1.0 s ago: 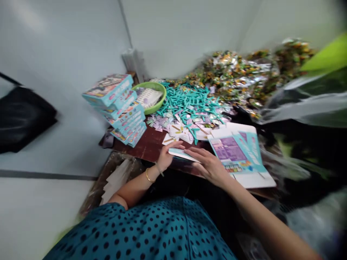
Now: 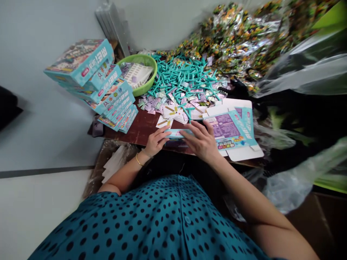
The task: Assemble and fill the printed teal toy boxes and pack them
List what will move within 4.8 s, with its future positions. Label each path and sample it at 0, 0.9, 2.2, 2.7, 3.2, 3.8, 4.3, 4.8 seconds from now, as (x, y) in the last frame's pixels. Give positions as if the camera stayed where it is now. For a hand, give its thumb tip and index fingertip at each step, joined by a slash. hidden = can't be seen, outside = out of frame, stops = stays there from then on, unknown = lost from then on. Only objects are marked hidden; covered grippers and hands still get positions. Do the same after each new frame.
printed teal toy box: (177, 138) (187, 145) (145, 143) (161, 141) (169, 141) (159, 134) (174, 136) (88, 26)
left hand: (168, 138)/(172, 132) (165, 143)/(166, 135) (137, 151)/(136, 143) (159, 155)/(156, 147) (158, 138)/(159, 132) (142, 142)/(143, 136) (160, 154)/(158, 142) (114, 143)/(118, 135)
right hand: (185, 137)/(179, 130) (199, 152)/(198, 138) (178, 143)/(173, 138) (173, 154)/(169, 146) (193, 150)/(191, 145) (182, 155)/(181, 147) (181, 142)/(177, 138) (98, 12)/(108, 18)

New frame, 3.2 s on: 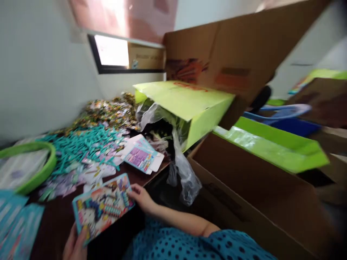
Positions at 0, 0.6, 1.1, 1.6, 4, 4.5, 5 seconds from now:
printed teal toy box: (104, 207) (89, 209) (106, 197) outside hidden hidden hidden
stack of teal toy boxes: (16, 227) (16, 227) (16, 227) (16, 227) (87, 221) (80, 210) (93, 218)
left hand: (89, 216)/(89, 208) (65, 245)/(66, 235) (98, 232)/(91, 220) outside unknown
right hand: (128, 193)/(127, 190) (124, 207)/(121, 199) (115, 196)/(111, 196) outside (126, 178)/(123, 178) (125, 196)/(121, 172) (123, 183)/(120, 181)

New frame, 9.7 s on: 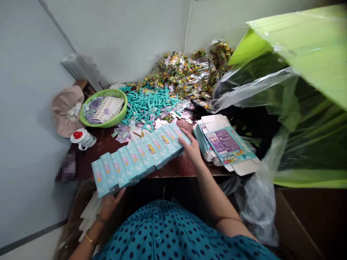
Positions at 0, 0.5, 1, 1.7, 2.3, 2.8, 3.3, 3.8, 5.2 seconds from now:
stack of teal toy boxes: (138, 158) (159, 135) (162, 129) (176, 121) (171, 124) (173, 124) (174, 126) (175, 127) (178, 124)
right hand: (178, 137)/(179, 128) (190, 107)/(192, 105) (185, 102)/(188, 96) (196, 92)/(199, 87) (192, 94)/(199, 89) (179, 105)/(182, 95) (169, 117)/(173, 107) (154, 145)/(155, 131) (145, 179)/(147, 178)

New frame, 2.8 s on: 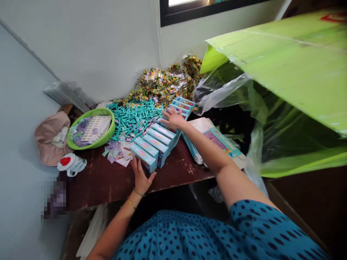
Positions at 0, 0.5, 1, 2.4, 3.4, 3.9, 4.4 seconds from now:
white sticker sheet strip: hidden hidden hidden (126, 205) (158, 212) (157, 214) (156, 223)
left hand: (155, 172)/(139, 161) (154, 174)/(144, 162) (150, 183)/(139, 168) (110, 209)/(116, 201) (144, 196)/(146, 198) (146, 197)/(148, 199) (142, 194)/(144, 199)
right hand: (162, 118)/(164, 108) (155, 131)/(158, 120) (144, 161)/(143, 146) (134, 202)/(137, 200) (160, 207)/(157, 202) (152, 216)/(148, 197) (151, 201)/(148, 185)

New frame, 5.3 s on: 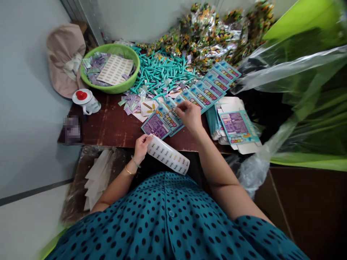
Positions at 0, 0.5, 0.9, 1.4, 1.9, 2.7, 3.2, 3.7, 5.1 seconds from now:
white sticker sheet strip: (168, 155) (169, 151) (176, 158) (171, 151) (168, 149) (179, 153) (175, 151) (173, 158) (175, 162)
left hand: (153, 136)/(152, 141) (163, 140)/(162, 142) (167, 139)/(165, 143) (160, 135)/(155, 144) (148, 138)/(149, 142) (160, 146)/(156, 146) (156, 141)/(152, 136) (174, 151)/(168, 156) (175, 154)/(170, 157)
right hand: (178, 106)/(178, 108) (165, 137)/(164, 137) (169, 139)/(168, 140) (191, 101)/(190, 105) (179, 147)/(177, 136) (199, 149)/(199, 153) (191, 153)/(189, 154) (217, 145)/(214, 146) (187, 155)/(183, 144)

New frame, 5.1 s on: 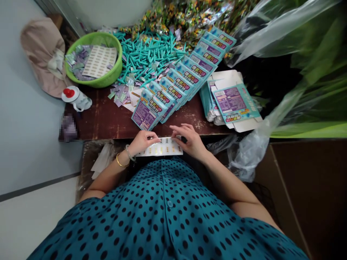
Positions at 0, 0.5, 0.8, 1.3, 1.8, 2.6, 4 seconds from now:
white sticker sheet strip: (162, 147) (159, 149) (157, 149) (158, 148) (168, 142) (168, 148) (164, 148)
left hand: (161, 140)/(158, 143) (156, 142)/(153, 145) (154, 141)/(152, 145) (156, 140)/(154, 143) (163, 137)/(158, 139) (168, 140)/(163, 142) (160, 142)/(155, 145)
right hand: (173, 139)/(167, 129) (182, 76)/(186, 56) (193, 65)/(199, 51) (191, 68)/(197, 60) (177, 137)/(175, 137) (183, 149)/(181, 150) (209, 50)/(208, 52)

